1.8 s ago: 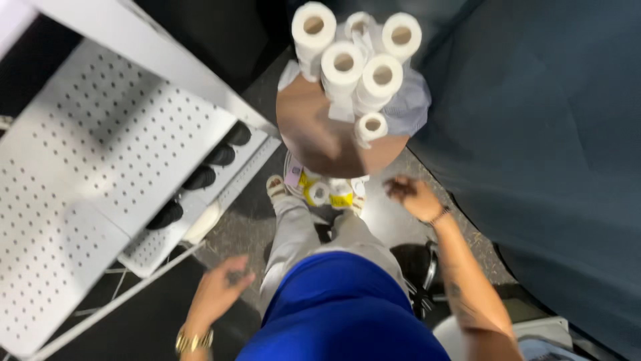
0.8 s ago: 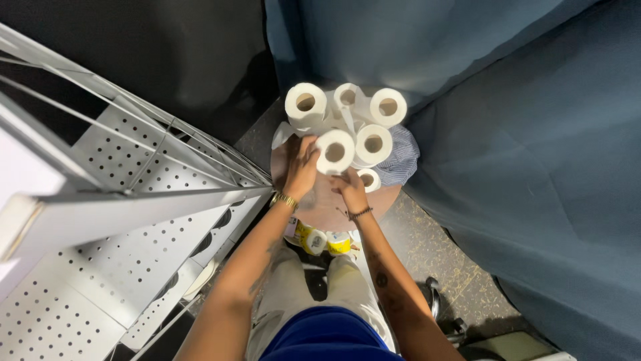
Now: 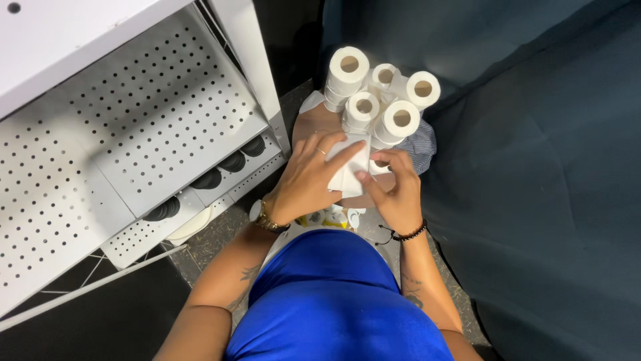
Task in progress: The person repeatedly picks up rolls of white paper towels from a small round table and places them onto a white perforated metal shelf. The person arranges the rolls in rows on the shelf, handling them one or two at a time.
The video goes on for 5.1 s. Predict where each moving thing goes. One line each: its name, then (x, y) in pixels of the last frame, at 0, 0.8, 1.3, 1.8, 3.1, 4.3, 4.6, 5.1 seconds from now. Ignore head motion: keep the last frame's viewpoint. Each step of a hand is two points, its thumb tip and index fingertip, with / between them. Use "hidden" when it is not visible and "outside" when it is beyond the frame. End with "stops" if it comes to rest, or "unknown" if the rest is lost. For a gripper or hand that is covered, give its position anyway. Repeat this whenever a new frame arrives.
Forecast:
white paper roll: (350, 166) (368, 163) (367, 163) (366, 168) (261, 151) outside outside outside
left hand: (336, 195)/(362, 152) (364, 193)/(351, 172) (360, 189)/(347, 175) (355, 206)/(336, 175) (255, 211)/(192, 146) unknown
right hand: (359, 178)/(372, 162) (380, 186)/(382, 170) (372, 197)/(385, 173) (377, 196)/(388, 176) (289, 206)/(313, 106) outside outside outside

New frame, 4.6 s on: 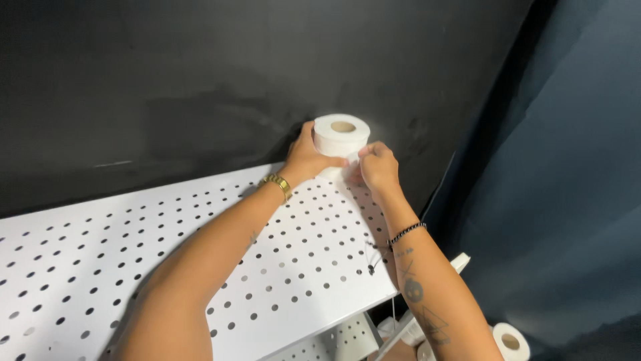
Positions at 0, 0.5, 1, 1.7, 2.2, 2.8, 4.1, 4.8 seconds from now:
white paper roll: (340, 144) (324, 145) (324, 151) (325, 150) (332, 158) stops
left hand: (349, 171)/(319, 131) (331, 170)/(304, 141) (329, 180)/(300, 141) (329, 180)/(299, 138) (332, 132)/(297, 86) outside/(502, 311) outside outside
right hand: (366, 170)/(355, 160) (353, 176)/(349, 154) (356, 182)/(361, 155) (354, 183)/(360, 153) (407, 148)/(415, 114) outside outside outside

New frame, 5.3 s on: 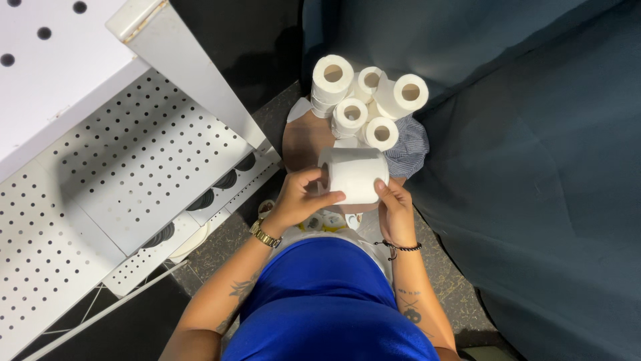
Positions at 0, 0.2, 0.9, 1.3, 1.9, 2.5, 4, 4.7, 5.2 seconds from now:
white paper roll: (354, 176) (350, 178) (348, 173) (341, 176) (311, 228) hidden outside outside outside
left hand: (349, 202)/(336, 196) (346, 199)/(329, 196) (348, 213)/(357, 183) (343, 210)/(335, 147) (290, 287)/(249, 168) unknown
right hand: (377, 181)/(367, 173) (376, 184)/(364, 181) (363, 185)/(361, 183) (366, 200)/(376, 166) (346, 270)/(336, 141) unknown

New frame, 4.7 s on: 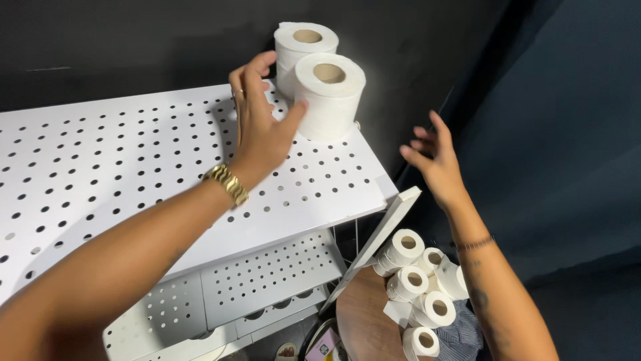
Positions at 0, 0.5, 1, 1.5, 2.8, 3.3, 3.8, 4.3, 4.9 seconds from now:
white paper roll: (435, 310) (435, 310) (435, 310) (435, 310) (375, 351) (364, 346) (383, 332) (388, 336) (434, 336)
left hand: (304, 111)/(276, 64) (396, 331)/(394, 313) (435, 332)/(429, 332) (421, 330)/(419, 334) outside/(388, 354) (391, 360)/(379, 344) (399, 352)/(385, 342) (406, 355)/(391, 341) (447, 357)/(435, 344)
right hand: (406, 158)/(432, 120) outside outside (439, 344)/(435, 337) (418, 348)/(414, 347) (408, 348)/(393, 347) outside/(398, 343) (414, 339)/(403, 342) (469, 348)/(461, 346)

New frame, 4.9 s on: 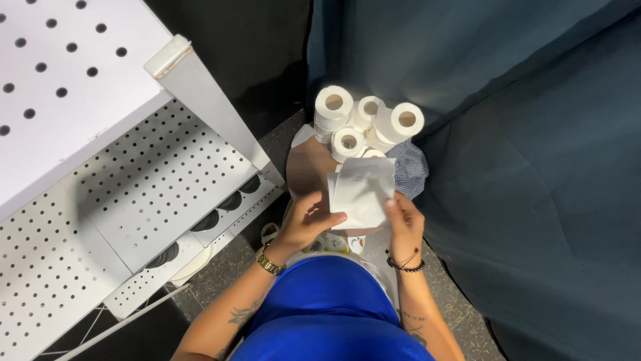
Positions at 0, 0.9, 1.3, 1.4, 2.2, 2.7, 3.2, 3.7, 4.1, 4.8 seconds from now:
white paper roll: (361, 195) (359, 214) (354, 193) (357, 187) (373, 185) (374, 181) (324, 177) (125, 32) outside outside
left hand: (357, 224)/(346, 214) (356, 229)/(348, 215) (349, 223)/(333, 203) (349, 221)/(332, 201) (351, 210)/(349, 202) (349, 200)/(322, 166) (329, 206)/(335, 170) unknown
right hand: (387, 201)/(382, 199) (381, 187)/(382, 184) (410, 201)/(388, 194) (395, 201)/(400, 181) (394, 211)/(437, 165) (391, 191)/(441, 157) (350, 223)/(391, 167) unknown

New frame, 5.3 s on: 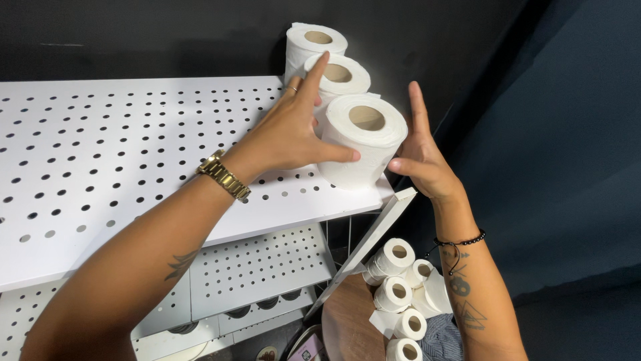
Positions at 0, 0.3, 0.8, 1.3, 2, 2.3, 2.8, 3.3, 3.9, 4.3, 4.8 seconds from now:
white paper roll: (396, 256) (396, 256) (396, 256) (405, 256) (413, 268) (438, 297) (470, 298) (400, 297) outside (238, 65) (251, 63)
left hand: (360, 168)/(327, 57) (348, 122)/(352, 57) (447, 270)/(450, 260) (410, 276)/(412, 264) (414, 281)/(416, 267) (423, 314)/(441, 310) (436, 356)/(444, 272) outside/(345, 276) (198, 17)/outside (212, 72)/(212, 41) (224, 94)/(220, 61)
right hand: (390, 168)/(415, 88) (435, 177)/(465, 125) (519, 255)/(536, 230) (444, 352)/(442, 343) outside (430, 336)/(467, 298) (456, 335)/(491, 283) outside/(425, 255) outside (220, 99)/(266, 65) (233, 117)/(271, 90)

